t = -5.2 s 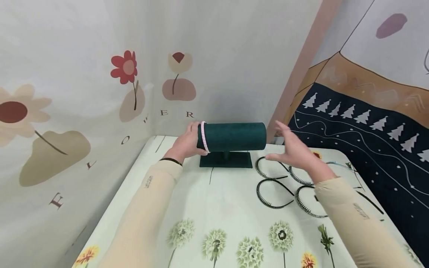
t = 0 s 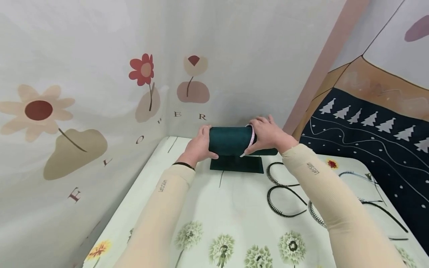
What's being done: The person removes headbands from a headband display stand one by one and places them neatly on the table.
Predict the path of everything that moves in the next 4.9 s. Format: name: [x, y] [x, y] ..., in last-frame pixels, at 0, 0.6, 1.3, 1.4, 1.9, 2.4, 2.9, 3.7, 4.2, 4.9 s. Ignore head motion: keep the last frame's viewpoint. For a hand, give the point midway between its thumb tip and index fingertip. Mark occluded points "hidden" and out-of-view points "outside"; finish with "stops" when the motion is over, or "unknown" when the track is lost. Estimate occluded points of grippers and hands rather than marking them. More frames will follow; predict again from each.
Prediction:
pink toothed headband: [252, 138] [232, 141] [225, 136] [223, 135] [219, 138] [235, 138] [263, 137] [263, 139] [289, 139] [272, 182]
right hand: [241, 137] [222, 139] [218, 133] [217, 132] [210, 137] [225, 137] [251, 137] [255, 139] [278, 139] [263, 182]

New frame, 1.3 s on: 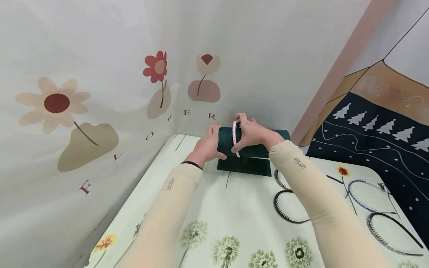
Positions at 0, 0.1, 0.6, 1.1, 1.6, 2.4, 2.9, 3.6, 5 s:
pink toothed headband: [235, 136] [233, 136] [229, 139] [245, 139] [274, 139] [274, 141] [300, 143] [282, 186] [244, 200]
right hand: [228, 133] [227, 133] [220, 137] [235, 137] [262, 139] [265, 141] [289, 143] [272, 186] [243, 198]

